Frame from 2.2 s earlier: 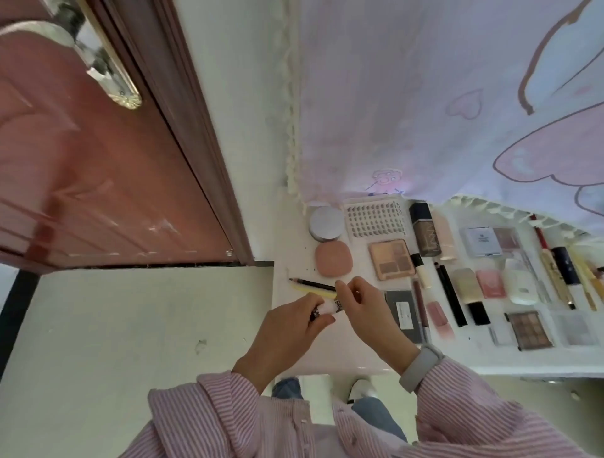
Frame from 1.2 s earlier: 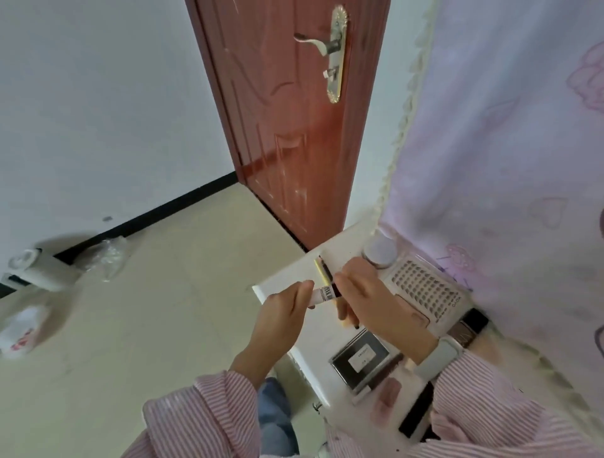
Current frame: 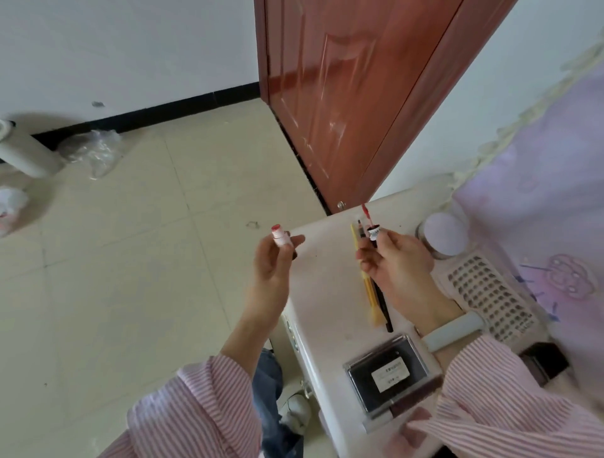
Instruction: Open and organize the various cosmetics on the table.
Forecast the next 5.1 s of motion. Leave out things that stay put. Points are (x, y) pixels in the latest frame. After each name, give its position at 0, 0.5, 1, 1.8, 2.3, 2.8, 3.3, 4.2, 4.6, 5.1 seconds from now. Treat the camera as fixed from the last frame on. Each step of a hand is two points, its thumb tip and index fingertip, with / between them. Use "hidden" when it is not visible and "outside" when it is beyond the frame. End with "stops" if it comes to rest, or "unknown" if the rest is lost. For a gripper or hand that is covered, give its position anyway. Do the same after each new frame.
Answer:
small pink lip tint bottle: (282, 239) (303, 242) (306, 239) stops
black lip tint cap with red applicator: (374, 231) (341, 223) (326, 234) stops
pink cushion compact: (410, 256) (410, 256) (410, 256) (399, 256) (398, 267) (339, 314) (320, 306) (334, 294) (335, 290) (325, 288)
left hand: (287, 238)/(296, 234) (308, 244)/(304, 238) (307, 244)/(301, 240) (319, 295)/(299, 267) (319, 297)/(300, 264) (319, 285)/(346, 297) (334, 334)/(326, 284) (348, 327)/(323, 271) (349, 322)/(318, 267) (333, 315)/(295, 275)
right hand: (374, 229)/(361, 231) (338, 221)/(334, 219) (327, 239)/(328, 235) (393, 272)/(402, 241) (390, 284)/(391, 246) (327, 347)/(333, 267) (340, 291)/(328, 284) (334, 284)/(332, 273) (348, 274)/(344, 258) (333, 270)/(338, 267)

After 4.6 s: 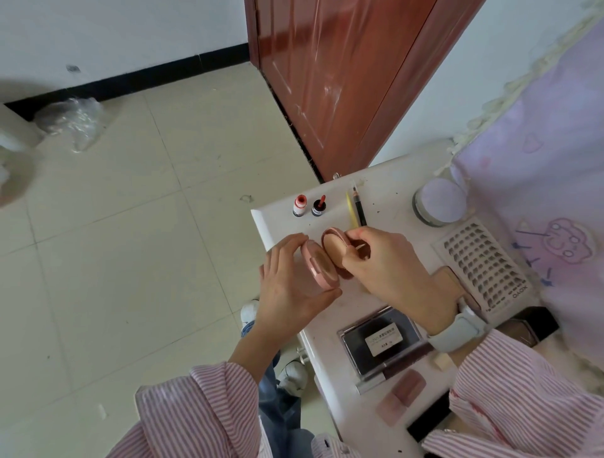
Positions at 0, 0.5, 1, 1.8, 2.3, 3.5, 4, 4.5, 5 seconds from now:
pink cushion compact: (328, 259) (318, 257) (328, 249) (327, 240) stops
black makeup pencil: (361, 212) (361, 212) (361, 212) (371, 244) (404, 185) (412, 188) (388, 222) stops
clear pencil cap: (355, 192) (355, 192) (355, 192) (355, 192) (385, 144) (288, 230) (326, 230) (371, 231) hidden
left hand: (343, 291)/(311, 235) (327, 284)/(288, 245) (331, 275)/(321, 239) (322, 263)/(311, 236) (317, 253)/(310, 228) (296, 217)/(294, 226) (305, 232)/(306, 208) (373, 225)/(366, 212) (328, 271)/(278, 226)
right hand: (342, 242)/(338, 225) (326, 238)/(332, 235) (359, 232)/(356, 214) (369, 236)/(380, 234) (401, 212)/(406, 211) (412, 208)/(407, 196) (383, 220)/(380, 209) (382, 229)/(379, 224) (385, 221)/(388, 217)

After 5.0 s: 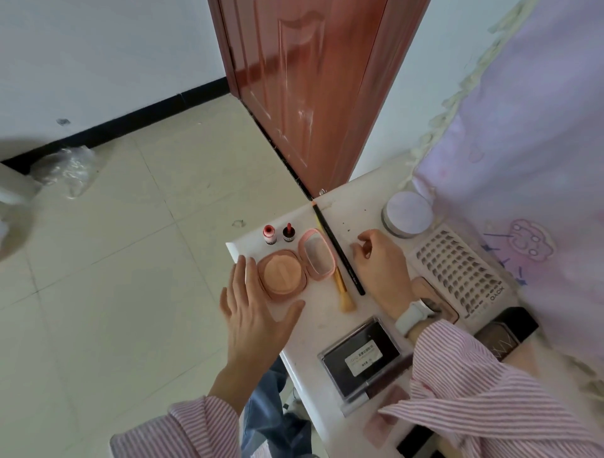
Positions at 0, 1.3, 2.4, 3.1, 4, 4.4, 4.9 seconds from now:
round loose powder jar: (407, 215) (393, 214) (359, 317) (359, 333) (368, 315) (369, 306) (348, 315)
round powder jar lid: (410, 212) (396, 210) (373, 323) (382, 337) (390, 317) (422, 288) (388, 219)
left hand: (301, 297)/(251, 257) (307, 320)/(249, 276) (346, 298)/(358, 263) (357, 287)/(388, 312) (353, 274)/(380, 281) (348, 273)/(369, 282) (333, 286)/(346, 282)
right hand: (355, 239)/(358, 235) (382, 230)/(398, 196) (360, 274)/(353, 283) (369, 374)/(341, 289) (376, 352)/(370, 267) (403, 308)/(398, 236) (377, 228)/(396, 219)

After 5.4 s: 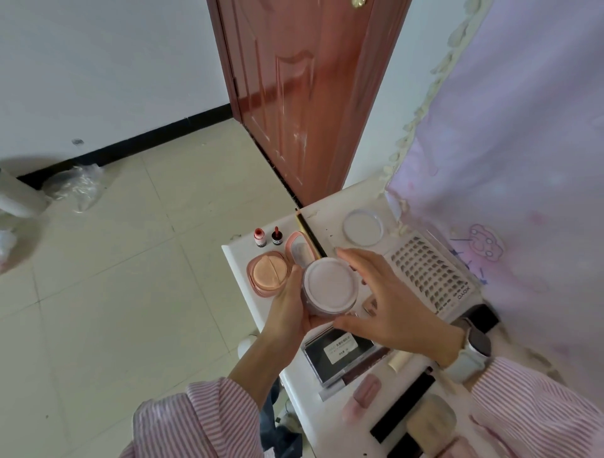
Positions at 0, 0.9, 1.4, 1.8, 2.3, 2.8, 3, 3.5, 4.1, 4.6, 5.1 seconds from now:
round loose powder jar: (330, 286) (364, 260) (358, 250) (363, 244) stops
pink four-pan makeup palette: (372, 306) (372, 306) (372, 306) (372, 306) (385, 317) (396, 323) (406, 326) hidden hidden outside (291, 378)
left hand: (306, 260)/(330, 265) (267, 293)/(231, 264) (287, 317)/(236, 281) (286, 316)/(236, 282) (285, 317)/(240, 289) (283, 320)/(240, 292) (275, 326)/(245, 299) (204, 422)/(245, 449) outside outside (283, 357)/(277, 339)
right hand: (331, 319)/(335, 245) (353, 273)/(364, 232) (348, 259)/(366, 227) (369, 254)/(383, 231) (376, 325)/(389, 297) (396, 314)/(401, 310) (412, 306)/(421, 296) outside outside outside (341, 325)/(328, 322)

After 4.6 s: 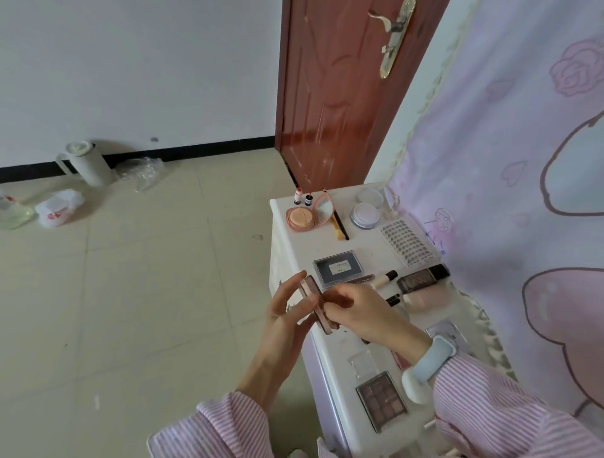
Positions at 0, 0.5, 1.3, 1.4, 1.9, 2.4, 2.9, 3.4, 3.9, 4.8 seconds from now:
pink four-pan makeup palette: (318, 302) (316, 229) stops
black rectangular powder compact: (339, 268) (339, 268) (339, 268) (339, 268) (335, 269) (351, 290) (336, 279) (336, 263) (333, 265) (332, 276)
left hand: (323, 298)/(313, 273) (306, 249)/(303, 242) (300, 249)/(294, 238) (300, 253)/(285, 243) (297, 272)/(296, 263) (305, 284)/(304, 272) (323, 269)/(329, 272) (339, 261)/(328, 253) (330, 262)/(334, 258) (324, 259)/(341, 271)
right hand: (318, 301)/(312, 305) (345, 232)/(337, 233) (349, 230)/(345, 229) (352, 244)/(354, 239) (317, 278)/(350, 252) (331, 302)/(359, 264) (338, 282)/(353, 252) (348, 249)/(342, 256) (333, 276)/(330, 253) (345, 281)/(342, 273)

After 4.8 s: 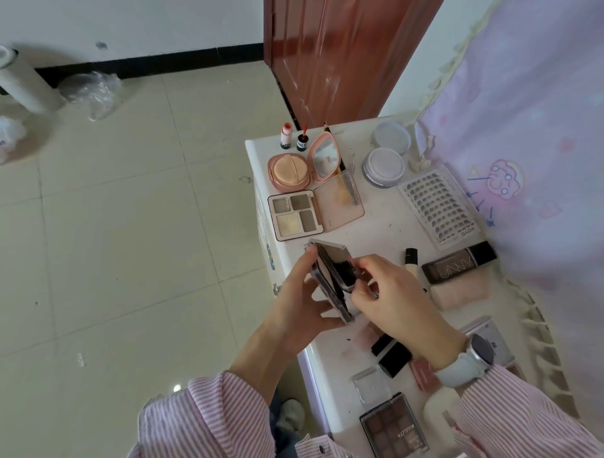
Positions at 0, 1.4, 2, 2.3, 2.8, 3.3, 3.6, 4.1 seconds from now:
clear false eyelash box: (440, 209) (440, 209) (432, 196) (480, 170) (400, 170) (408, 184) (416, 186) (429, 211)
left hand: (322, 248)/(347, 261) (288, 255)/(280, 236) (302, 234)/(300, 212) (321, 222)/(321, 203) (377, 122)/(419, 154) (380, 129)/(407, 144) (387, 145)/(392, 129) (388, 178)/(404, 174)
right hand: (353, 279)/(349, 265) (413, 228)/(410, 219) (414, 215)/(439, 179) (468, 183)/(478, 177) (436, 180)/(426, 156) (437, 183)/(437, 163) (444, 181)/(448, 161) (473, 173)/(468, 158)

